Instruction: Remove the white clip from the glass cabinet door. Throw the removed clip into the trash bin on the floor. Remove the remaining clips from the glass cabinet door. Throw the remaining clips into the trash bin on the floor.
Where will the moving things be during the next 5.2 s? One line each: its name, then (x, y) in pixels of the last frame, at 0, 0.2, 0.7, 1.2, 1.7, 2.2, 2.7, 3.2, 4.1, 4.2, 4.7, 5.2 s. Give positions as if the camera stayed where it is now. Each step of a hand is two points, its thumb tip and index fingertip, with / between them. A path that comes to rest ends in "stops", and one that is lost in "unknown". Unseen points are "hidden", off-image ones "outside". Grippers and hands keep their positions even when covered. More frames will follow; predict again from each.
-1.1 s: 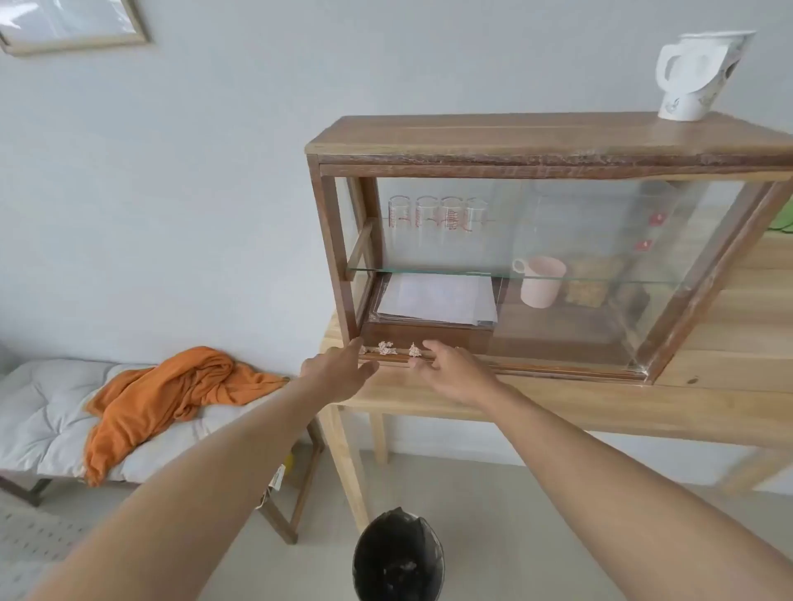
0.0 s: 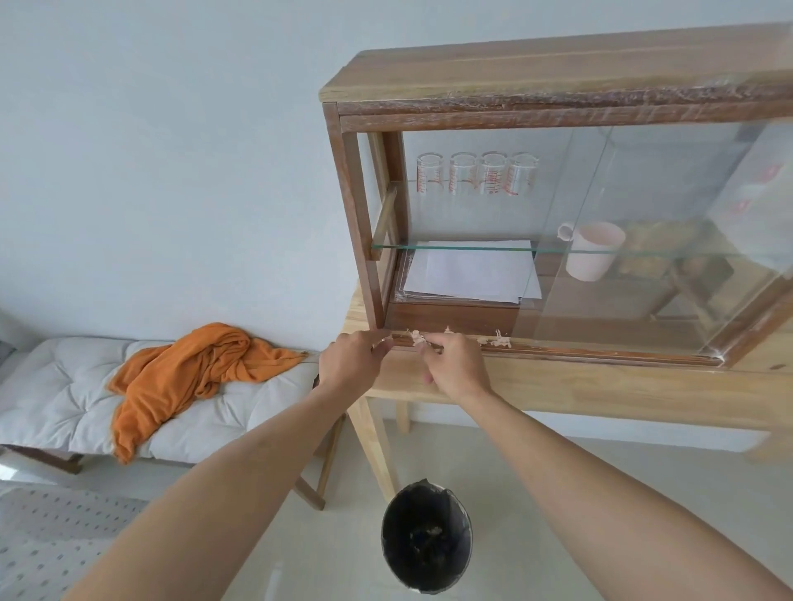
small white clip: (385, 341) (382, 358) (392, 444) (408, 489) hidden hidden hidden hidden hidden hidden hidden hidden
small white clip: (418, 337) (424, 355) (446, 458) (446, 507) hidden hidden hidden hidden hidden hidden hidden hidden
small white clip: (447, 331) (447, 331) (447, 331) (447, 331) (447, 331) (447, 331) (447, 331) (448, 338) (406, 423) (404, 436) (408, 480) hidden
small white clip: (481, 341) (481, 341) (481, 341) (481, 341) (481, 341) (481, 341) (481, 341) (481, 341) (466, 433) (463, 448) (451, 495) hidden
left hand: (389, 336)/(391, 329) (390, 350)/(390, 342) (400, 439)/(401, 428) (417, 488)/(414, 475) (403, 455)/(397, 433) (406, 398)/(400, 373) (442, 352)/(437, 329) (454, 332)/(449, 327) (418, 416)/(412, 411) (416, 429)/(413, 424) (417, 474)/(415, 471) (402, 454)/(394, 440)
right hand: (423, 342)/(418, 352) (428, 357)/(422, 363) (445, 457)/(443, 457) (448, 511)/(448, 509) (451, 473)/(458, 456) (463, 415)/(466, 400) (481, 356)/(481, 343) (481, 342)/(477, 335) (466, 434)/(462, 436) (464, 449)/(461, 453) (451, 497)/(452, 500) (457, 471)/(462, 462)

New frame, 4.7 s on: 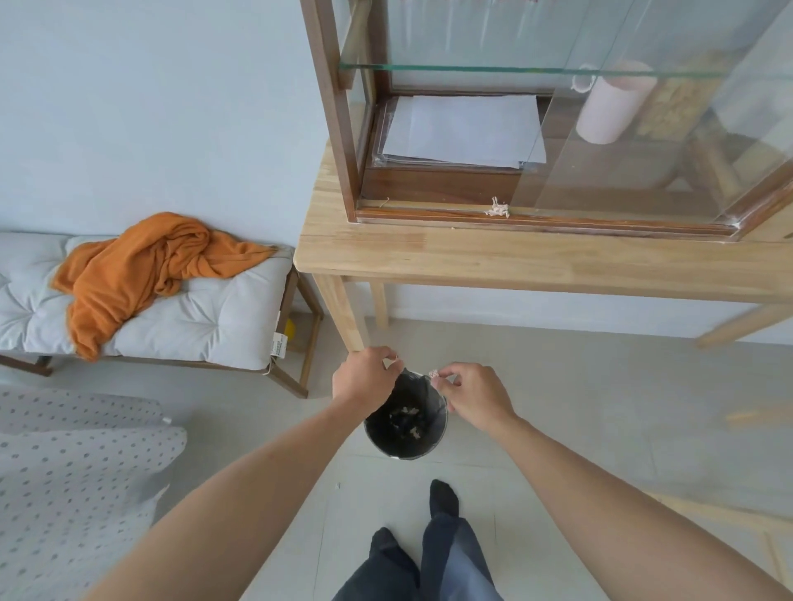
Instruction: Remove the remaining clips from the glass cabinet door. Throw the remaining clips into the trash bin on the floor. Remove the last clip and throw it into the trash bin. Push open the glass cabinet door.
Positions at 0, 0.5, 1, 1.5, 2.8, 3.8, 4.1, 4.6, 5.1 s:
small white clip: (497, 208) (497, 208) (497, 208) (500, 208) (457, 334) hidden hidden hidden hidden
sliding glass cabinet door: (650, 99) (650, 99) (650, 99) (650, 99) (650, 99) (650, 99) (650, 99) (650, 99) (701, 82)
left hand: (399, 356)/(397, 353) (383, 336)/(375, 324) (401, 257)/(391, 243) (387, 199)/(385, 188) (385, 297)/(388, 304) (379, 307)/(382, 305) (365, 232)/(366, 232) (353, 163)/(321, 135) (386, 174)/(321, 100)
right hand: (434, 375)/(434, 379) (440, 351)/(445, 343) (479, 277)/(479, 272) (492, 207)/(494, 188) (444, 331)/(435, 333) (456, 327)/(451, 315) (488, 254)/(476, 251) (580, 154)/(580, 131) (623, 127)/(644, 13)

